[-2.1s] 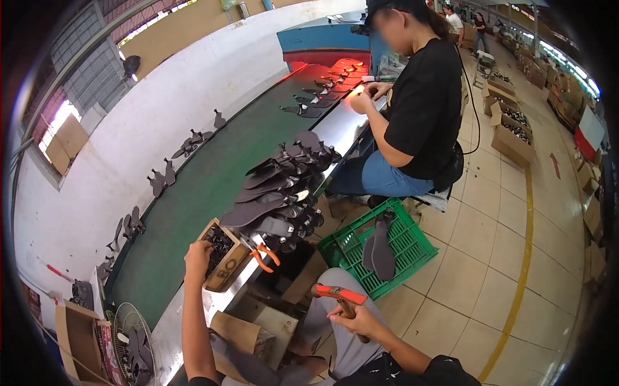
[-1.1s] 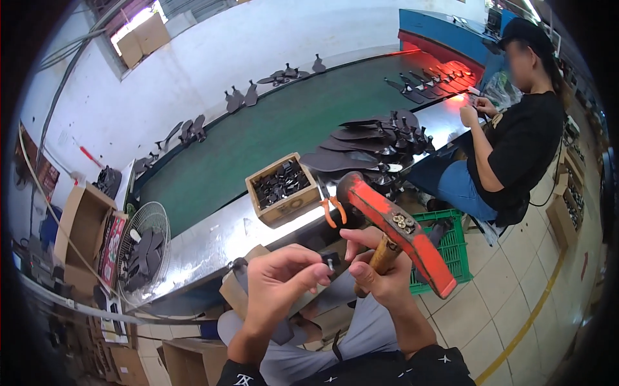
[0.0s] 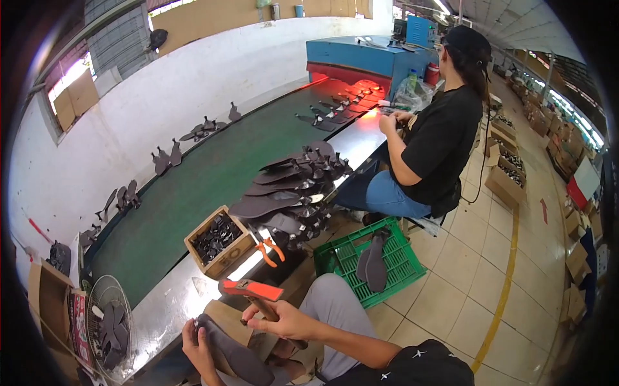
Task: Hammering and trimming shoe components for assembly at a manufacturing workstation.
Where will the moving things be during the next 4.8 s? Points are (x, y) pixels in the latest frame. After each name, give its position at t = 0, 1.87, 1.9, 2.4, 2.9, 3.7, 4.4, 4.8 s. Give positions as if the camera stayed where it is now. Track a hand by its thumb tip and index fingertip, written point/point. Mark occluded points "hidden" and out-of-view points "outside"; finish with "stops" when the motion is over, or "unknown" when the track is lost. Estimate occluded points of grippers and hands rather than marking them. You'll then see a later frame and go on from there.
red-headed hammer with wooden handle: (258, 300) (204, 333) (204, 334) (201, 325) (216, 327) (201, 330) (220, 334) (221, 322)
dark heeled shoe sole: (235, 355) (255, 358) (255, 358) (257, 359) (259, 359) (265, 368) (257, 349) (257, 346)
left hand: (201, 329)/(191, 321) (208, 333)/(202, 327) (207, 333)/(201, 327) (212, 332)/(207, 326) (212, 333)/(206, 325) (212, 332)/(209, 328) (230, 332)/(187, 318) (229, 329)/(194, 311)
right hand: (250, 323)/(248, 319) (216, 333)/(206, 327) (216, 333)/(206, 328) (211, 336)/(201, 324) (231, 340)/(221, 321) (219, 342)/(209, 325) (223, 341)/(214, 324) (241, 331)/(232, 322)

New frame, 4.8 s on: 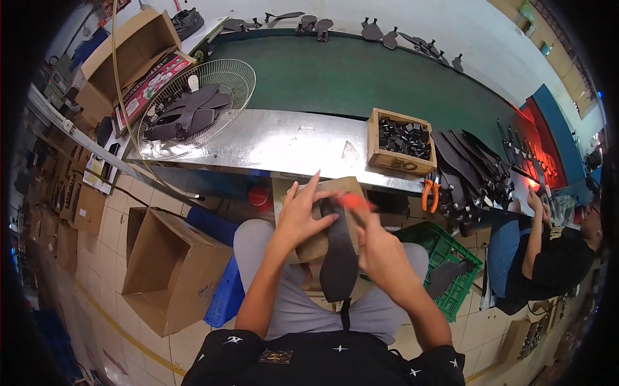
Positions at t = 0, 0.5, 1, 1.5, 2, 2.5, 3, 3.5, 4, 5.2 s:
red-headed hammer with wooden handle: (362, 214) (331, 219) (338, 226) stops
orange-handled pliers: (430, 189) (430, 189) (429, 178) (429, 262) (438, 293) (440, 294) (439, 299) (435, 296) (430, 277) (429, 190)
dark heeled shoe sole: (339, 253) (312, 319) (364, 310) (386, 318) (394, 323) (396, 324) (391, 327) (387, 324) (385, 317) (370, 285)
small black heel tip: hidden (313, 280) (379, 257) (405, 270) (412, 276) (413, 277) (410, 282) (408, 280) (401, 263) hidden
left hand: (335, 217)/(322, 173) (319, 294)/(327, 283) (380, 268)/(372, 276) (407, 279)/(401, 286) (414, 287)/(406, 292) (416, 288)/(400, 290) (410, 292)/(408, 299) (408, 289)/(406, 300) (402, 273)/(400, 282) (391, 264)/(391, 276)
right hand: (363, 236)/(361, 221) (336, 234)/(333, 209) (412, 186)/(424, 189) (420, 265)/(407, 260) (427, 310)/(426, 302) (430, 311)/(431, 305) (431, 313)/(434, 308) (427, 311)/(432, 309) (423, 291)/(429, 283) (395, 247)/(388, 240)

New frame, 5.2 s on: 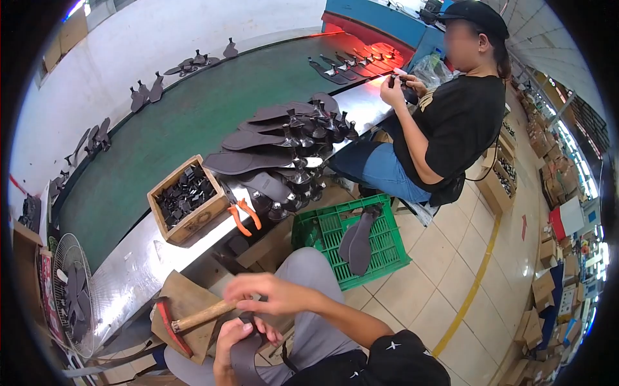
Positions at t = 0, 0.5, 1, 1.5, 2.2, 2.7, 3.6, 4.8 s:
red-headed hammer with wooden handle: (193, 319) (193, 319) (193, 319) (193, 319) (213, 305) (238, 335) (195, 318) (175, 365)
dark heeled shoe sole: (244, 357) outside outside outside (209, 345) (238, 310) (74, 305) (79, 321)
small black heel tip: hidden hidden (298, 378) (255, 372) (137, 346) hidden hidden hidden
left hand: (247, 326)/(261, 331) (292, 369)/(305, 378) outside outside (139, 349)/(143, 327) (196, 313)/(177, 298) (62, 322)/(57, 311) (142, 371)/(94, 362)
right hand: (241, 306)/(232, 303) (301, 363)/(283, 350) outside/(289, 365) (286, 380)/(255, 350) (252, 305)/(236, 292) (248, 366)/(235, 343) (227, 327)/(213, 307) (181, 376)/(144, 334)

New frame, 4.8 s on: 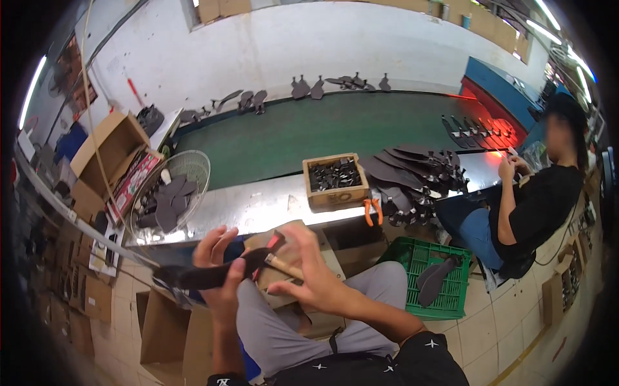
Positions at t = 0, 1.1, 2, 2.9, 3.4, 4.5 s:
red-headed hammer with wooden handle: (283, 266) (431, 299) (418, 322) (338, 231) (291, 229) (286, 236)
dark heeled shoe sole: (215, 274) (292, 278) (292, 278) (289, 276) (302, 284) (297, 288)
small black heel tip: hidden hidden (358, 333) (309, 247) (288, 243) hidden
left hand: (239, 260)/(199, 228) (312, 182)/(312, 178) (350, 348)/(353, 350) (271, 238)/(263, 232) (290, 250)/(285, 240) (287, 247)/(283, 240)
right hand: (273, 282)/(286, 229) (405, 300)/(404, 298) (362, 342)/(360, 330) (315, 252)/(315, 248) (296, 242)/(291, 234) (299, 244)/(286, 233)

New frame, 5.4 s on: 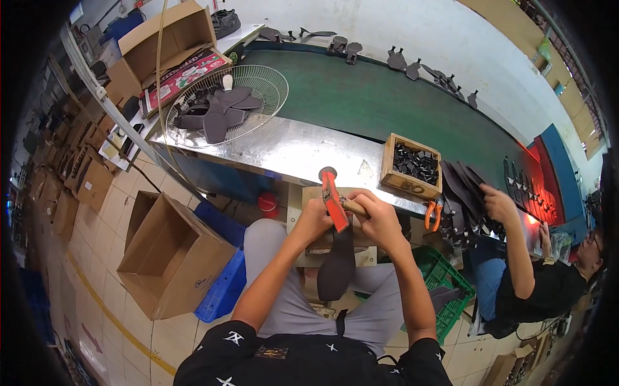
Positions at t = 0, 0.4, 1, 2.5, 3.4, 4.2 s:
red-headed hammer with wooden handle: (344, 203) (347, 203) (390, 204) (341, 224) (346, 232) (346, 232)
orange-handled pliers: (433, 210) (433, 210) (433, 210) (433, 210) (435, 208) (411, 294)
dark heeled shoe sole: (339, 261) (338, 259) (339, 258) (345, 324) (342, 329) (366, 326)
small black heel tip: hidden hidden (347, 206) (357, 283) (356, 285) (375, 286)
left hand: (343, 216)/(344, 206) (345, 216)/(343, 200) (346, 214)/(347, 203) (357, 305)/(364, 302) (355, 301)/(359, 307) (371, 301)/(373, 309)
right hand: (356, 213)/(353, 202) (361, 213)/(352, 200) (379, 227)/(374, 213) (353, 236)/(351, 214) (419, 219)/(433, 215) (405, 316)/(412, 312)

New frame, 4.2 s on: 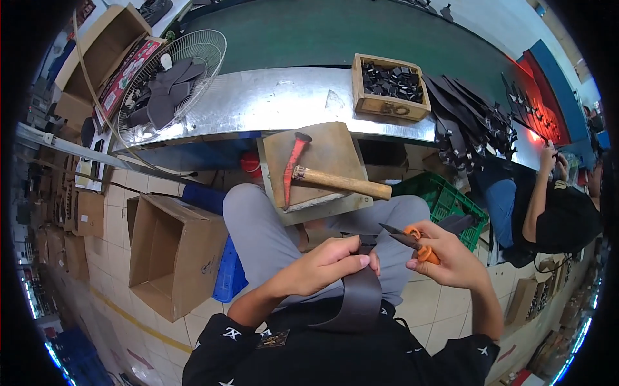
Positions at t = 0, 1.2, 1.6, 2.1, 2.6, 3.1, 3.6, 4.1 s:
orange-handled pliers: (414, 242) (408, 253) (412, 254) (408, 258) (435, 161) (426, 135) (425, 122) (423, 126)
dark heeled shoe sole: (360, 297) (359, 305) (361, 305) (360, 306) (350, 310) (359, 300) (360, 303) (360, 298)
small black heel tip: (368, 239) (364, 246) (367, 248) (362, 246) (360, 252) (366, 240) (368, 246) (365, 239)
left hand: (366, 260)/(372, 267) (364, 267)/(368, 276) (367, 268)/(370, 276) (360, 265)/(358, 271) (361, 273)/(363, 285) (369, 258)/(375, 268) (371, 264)/(377, 274) (369, 257)/(376, 267)
right hand: (412, 269)/(420, 262) (421, 275)/(417, 260) (423, 275)/(419, 259) (414, 279)/(421, 272) (430, 175)/(436, 174) (419, 139)/(430, 142) (422, 125)/(432, 124) (417, 130)/(427, 130)

